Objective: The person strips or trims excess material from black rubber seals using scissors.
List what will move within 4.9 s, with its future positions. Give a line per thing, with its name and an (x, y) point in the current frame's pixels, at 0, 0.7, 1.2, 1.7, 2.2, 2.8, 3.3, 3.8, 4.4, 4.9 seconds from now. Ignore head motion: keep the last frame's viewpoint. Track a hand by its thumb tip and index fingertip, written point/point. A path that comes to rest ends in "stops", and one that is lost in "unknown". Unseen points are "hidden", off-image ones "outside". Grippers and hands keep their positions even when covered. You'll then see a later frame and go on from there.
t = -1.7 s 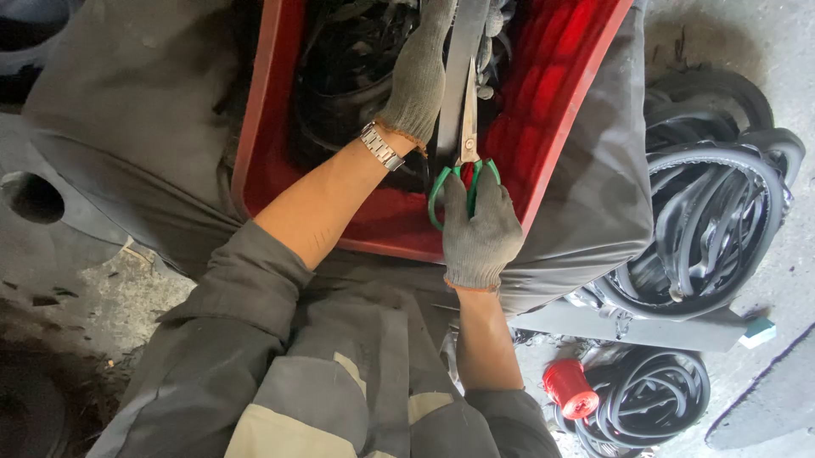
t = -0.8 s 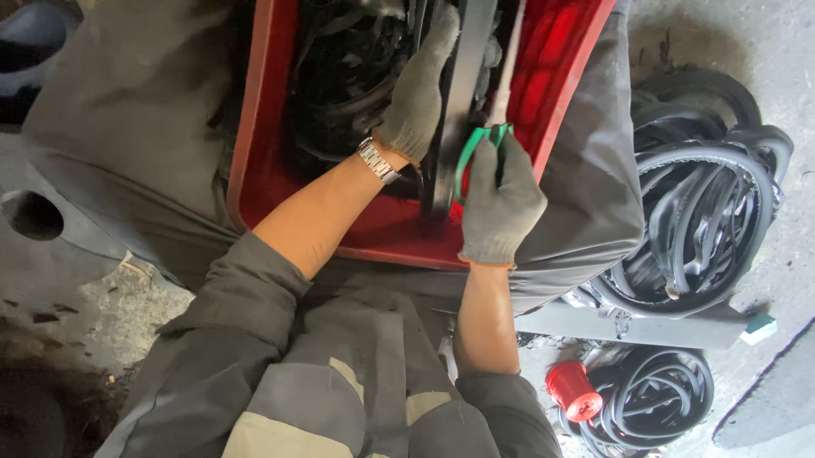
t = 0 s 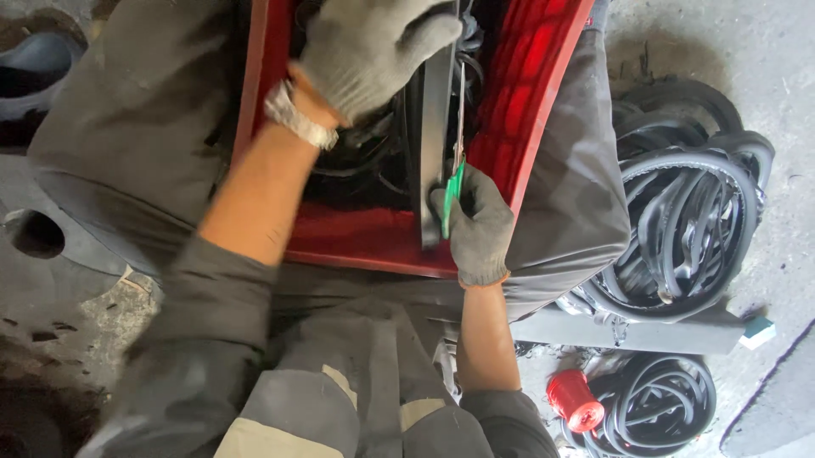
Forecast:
green-handled scissors: (457, 159) (470, 171) (481, 169) (445, 149) (643, 169) (761, 316) (728, 219) (573, 102) outside (633, 240)
black rubber ring seal: (430, 121) (432, 115) (437, 111) (431, 83) (503, 125) (639, 170) (561, 136) (408, 74) (649, 144) (718, 212)
right hand: (439, 194)/(454, 168) (448, 211)/(458, 183) (459, 202)/(466, 179) (427, 184)/(474, 159) (558, 191)/(567, 171) (694, 239)/(687, 223) (663, 226)/(665, 219) (538, 123)/(543, 117) (801, 137)/(783, 105) (629, 223)/(631, 224)

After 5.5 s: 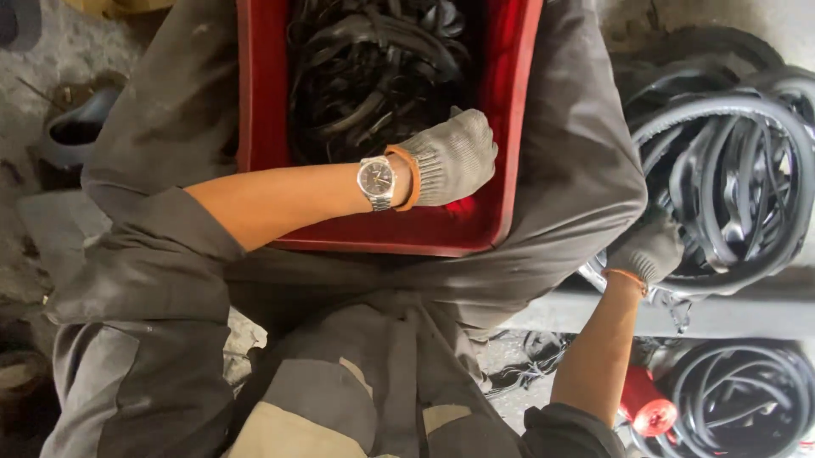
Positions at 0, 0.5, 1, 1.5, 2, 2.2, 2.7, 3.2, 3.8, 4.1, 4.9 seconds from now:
green-handled scissors: hidden hidden (590, 164) (563, 75) (591, 105) (602, 118) (704, 296) (533, 202) (602, 87) (628, 71) (418, 190)
black rubber ring seal with ragged edges: (716, 193) (716, 193) (716, 193) (716, 193) (585, 146) (542, 130) (645, 246) (431, 179) (465, 102) (471, 104) (266, 160)
thin black rubber strip: hidden hidden hidden hidden hidden hidden hidden hidden (349, 166) (260, 161) hidden
left hand: (442, 169)/(454, 153) (436, 171)/(435, 164) (337, 192)/(319, 182) (313, 207)/(303, 190) (291, 199)/(286, 188) (282, 195)/(276, 183) (356, 183)/(367, 180) (469, 111)/(504, 106) (361, 233)/(366, 232) (247, 258)/(241, 250) (182, 118)/(180, 112)
right hand: (646, 213)/(649, 217) (628, 212)/(641, 217) (581, 174)/(594, 173) (541, 72)/(561, 95) unknown

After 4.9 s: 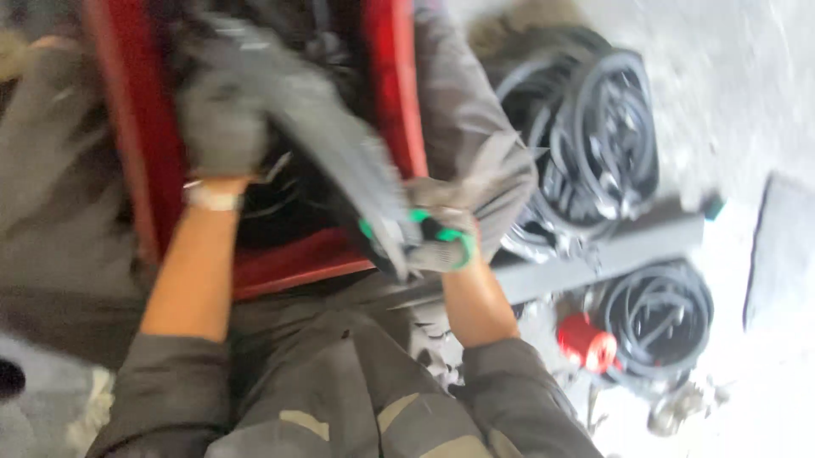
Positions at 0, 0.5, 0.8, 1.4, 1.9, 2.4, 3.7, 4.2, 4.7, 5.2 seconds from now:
green-handled scissors: (446, 214) (364, 168) (565, 208) (730, 279) (713, 322) (623, 307) (616, 225) (697, 255) (776, 343) outside
black rubber ring seal with ragged edges: (318, 146) (287, 102) (450, 148) (570, 176) (520, 183) (439, 180) (419, 162) (456, 168) (618, 216) (702, 193)
left hand: (257, 87)/(257, 82) (293, 163)/(265, 168) (333, 102)/(323, 111) (314, 204)/(315, 201) (402, 122)/(342, 123) (423, 52)/(387, 64) (344, 80)/(324, 96) (349, 45)/(338, 63) (323, 92)/(318, 94) (337, 112)/(311, 122)
right hand: (397, 234)/(388, 176) (351, 213)/(334, 180) (508, 214)/(496, 185) (660, 258)/(655, 220) (630, 250)/(626, 214) (541, 208)/(535, 179) (586, 223)/(580, 193) (632, 254)/(626, 223) (664, 272)/(659, 240) (709, 266)/(703, 235)

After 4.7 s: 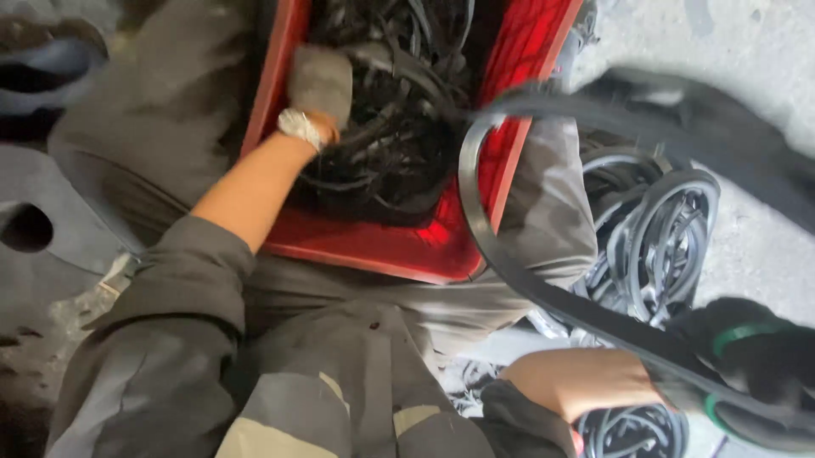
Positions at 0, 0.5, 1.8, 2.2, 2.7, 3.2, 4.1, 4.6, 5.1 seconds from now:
green-handled scissors: (764, 375) (796, 456) (605, 204) (595, 191) (653, 169) (506, 157) (688, 169) (668, 247) (661, 276)
black rubber ring seal with ragged edges: (649, 242) (727, 229) (457, 163) (455, 181) (381, 106) (434, 111) (524, 156) (526, 179) (512, 184)
thin black rubber strip: hidden hidden hidden hidden hidden (446, 120) (362, 89) hidden hidden
left hand: (343, 80)/(337, 82) (356, 103)/(327, 108) (368, 134)/(370, 106) (407, 158)/(413, 122) (312, 75)/(328, 72) (427, 143)/(432, 147) (234, 146)/(232, 169) (459, 93)/(456, 38) (445, 48)/(454, 49)
right hand: (667, 300)/(663, 270) (709, 298)/(703, 270) (564, 176)/(556, 159) (548, 185)/(540, 170) (579, 152)/(569, 151) (456, 172)/(462, 146) (644, 187)/(628, 156) (627, 226)/(593, 192) (625, 234)/(574, 201)

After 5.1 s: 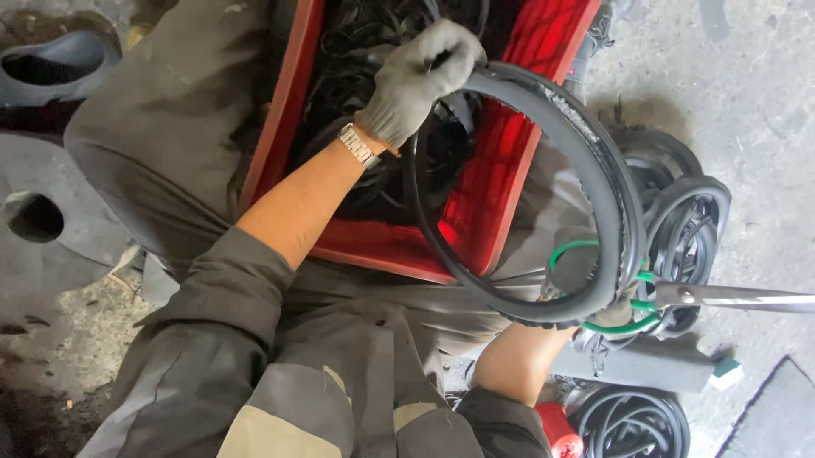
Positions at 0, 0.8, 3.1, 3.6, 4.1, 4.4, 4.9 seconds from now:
green-handled scissors: (672, 295) (568, 223) (555, 276) (577, 272) (598, 290) (578, 274) (559, 274)
black rubber ring seal with ragged edges: (525, 193) (469, 171) (473, 159) (487, 172) (505, 191) (493, 183) (481, 181)
left hand: (465, 55)/(473, 56) (402, 2)/(418, 27) unknown
right hand: (637, 250)/(586, 214) (537, 251)/(511, 223) (537, 269)/(512, 248) (542, 265)/(537, 233) (556, 299)/(546, 270) (536, 287)/(536, 264) (521, 275)/(519, 252)

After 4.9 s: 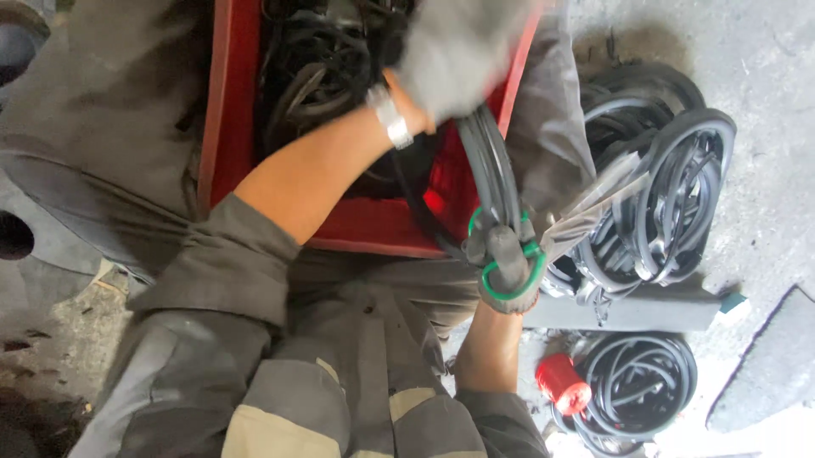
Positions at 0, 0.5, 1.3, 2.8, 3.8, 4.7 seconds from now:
green-handled scissors: (548, 238) (591, 266) (604, 281) (610, 269) (601, 278) (486, 189)
black rubber ring seal with ragged edges: (456, 146) (476, 166) (492, 160) (492, 168) (491, 169) (398, 74)
left hand: (516, 41)/(481, 58) outside/(363, 4) outside unknown
right hand: (507, 244)/(505, 218) (554, 280)/(547, 232) (566, 278)/(549, 240) (556, 261)/(547, 220) (539, 223)/(538, 179) (444, 178)/(454, 159)

